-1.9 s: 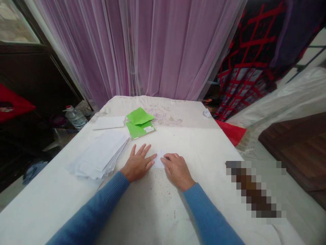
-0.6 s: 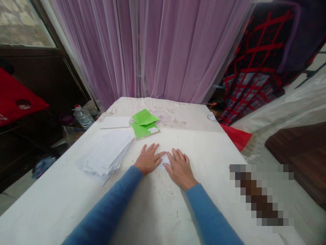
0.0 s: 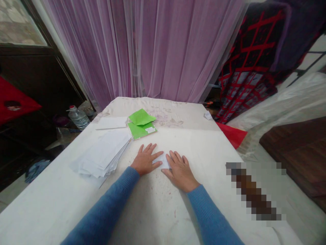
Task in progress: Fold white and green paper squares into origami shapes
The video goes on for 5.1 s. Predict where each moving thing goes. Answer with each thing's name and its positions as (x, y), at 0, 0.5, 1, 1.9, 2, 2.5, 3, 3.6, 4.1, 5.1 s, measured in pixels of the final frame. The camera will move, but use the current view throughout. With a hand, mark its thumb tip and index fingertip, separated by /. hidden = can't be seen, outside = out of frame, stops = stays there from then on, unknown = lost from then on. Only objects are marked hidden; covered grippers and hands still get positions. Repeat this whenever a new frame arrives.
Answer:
left hand: (162, 163)/(163, 152) (161, 164)/(162, 152) (155, 161)/(157, 161) (151, 158)/(153, 153) (151, 158)/(155, 158) (158, 160)/(155, 159) (156, 159)/(155, 159) (151, 159)/(155, 159) (156, 158)/(155, 159) (152, 159)/(155, 155)
right hand: (164, 169)/(165, 155) (170, 168)/(167, 162) (170, 163)/(168, 160) (176, 157)/(175, 156) (176, 158)/(173, 154) (165, 159)/(168, 159) (167, 159)/(169, 159) (173, 158)/(171, 158) (170, 159)/(171, 158) (171, 161)/(173, 160)

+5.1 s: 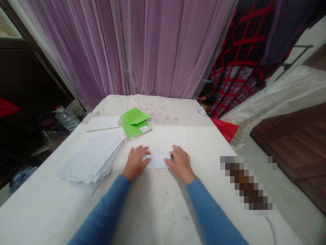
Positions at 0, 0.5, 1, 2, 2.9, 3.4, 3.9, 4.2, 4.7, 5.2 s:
folded white paper: (157, 160) (158, 160) (156, 159) (163, 156) (158, 157) (155, 157) stops
left hand: (148, 159)/(150, 155) (148, 159)/(150, 155) (148, 158)/(150, 152) (165, 174)/(164, 159) (154, 170)/(156, 156) (144, 160)/(146, 160) (146, 158)/(144, 162) (144, 158)/(143, 157) (147, 159)/(148, 158) (146, 159)/(151, 154)
right hand: (167, 159)/(169, 158) (167, 159)/(168, 158) (167, 158)/(166, 154) (174, 151)/(170, 146) (165, 163)/(159, 161) (165, 164)/(161, 163) (167, 159)/(167, 162) (169, 159)/(166, 150) (155, 172)/(154, 158) (154, 173)/(159, 156)

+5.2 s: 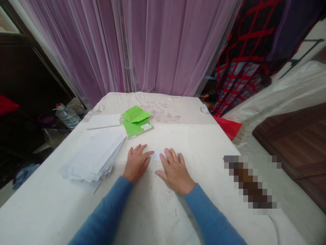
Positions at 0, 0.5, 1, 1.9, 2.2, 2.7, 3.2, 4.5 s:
right hand: (156, 171)/(161, 154) (157, 174)/(161, 156) (162, 171)/(168, 155) (164, 160)/(161, 156) (165, 158)/(161, 156) (163, 160)/(162, 154) (162, 158)/(162, 151) (159, 159)/(159, 151)

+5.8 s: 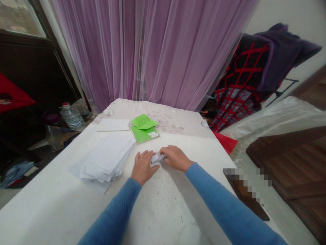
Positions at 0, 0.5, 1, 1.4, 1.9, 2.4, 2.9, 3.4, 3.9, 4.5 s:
folded white paper: (157, 159) (165, 162) (166, 159) (165, 159) (166, 158) (166, 159) (167, 159) (167, 156) (170, 162) (170, 161)
left hand: (156, 165)/(155, 154) (158, 171)/(165, 159) (158, 169)/(162, 160) (159, 168)/(162, 159) (158, 167)/(162, 158) (159, 167)/(165, 165) (159, 167)/(164, 166) (158, 163)/(162, 158) (167, 174)/(168, 165) (164, 168)/(167, 167)
right hand: (166, 158)/(160, 155) (173, 165)/(167, 164) (166, 168)/(165, 169) (166, 167)/(165, 167) (170, 166)/(168, 164) (170, 160)/(175, 153) (169, 161)/(169, 149) (175, 155)/(176, 156) (175, 165)/(174, 169) (178, 173)/(176, 158)

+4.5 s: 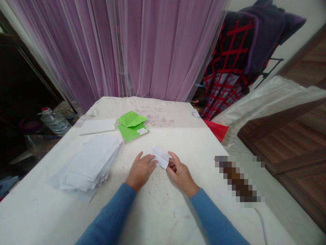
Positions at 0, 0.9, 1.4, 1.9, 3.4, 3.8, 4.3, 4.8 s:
folded white paper: (160, 157) (160, 157) (160, 157) (156, 158) (157, 159) (156, 159) (157, 154) (154, 159)
left hand: (154, 165)/(158, 163) (156, 171)/(163, 166) (158, 172)/(162, 165) (157, 173)/(161, 165) (152, 163)/(154, 158) (151, 162)/(152, 156) (144, 153)/(143, 150) (147, 154)/(147, 157)
right hand: (169, 168)/(166, 154) (167, 163)/(166, 161) (168, 163)/(167, 154) (168, 165)/(161, 161) (164, 162)/(163, 162) (163, 164)/(163, 164) (160, 157)/(158, 158) (166, 166)/(160, 166)

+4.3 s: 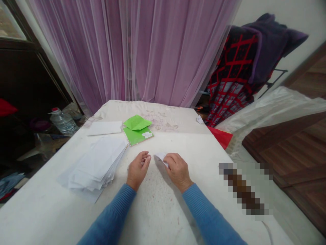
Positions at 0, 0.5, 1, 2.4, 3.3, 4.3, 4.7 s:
folded white paper: (161, 158) (159, 163) (157, 167) (154, 169) (160, 166) stops
left hand: (149, 157)/(148, 153) (152, 158)/(152, 160) (148, 164)/(149, 164) (148, 168)/(150, 167) (152, 165)/(156, 164) (164, 172)/(160, 167) (163, 172)/(160, 167)
right hand: (165, 161)/(163, 163) (170, 170)/(164, 170) (167, 175)/(160, 174) (154, 176)/(153, 164) (168, 176)/(162, 172) (167, 175)/(162, 174) (170, 183)/(163, 175)

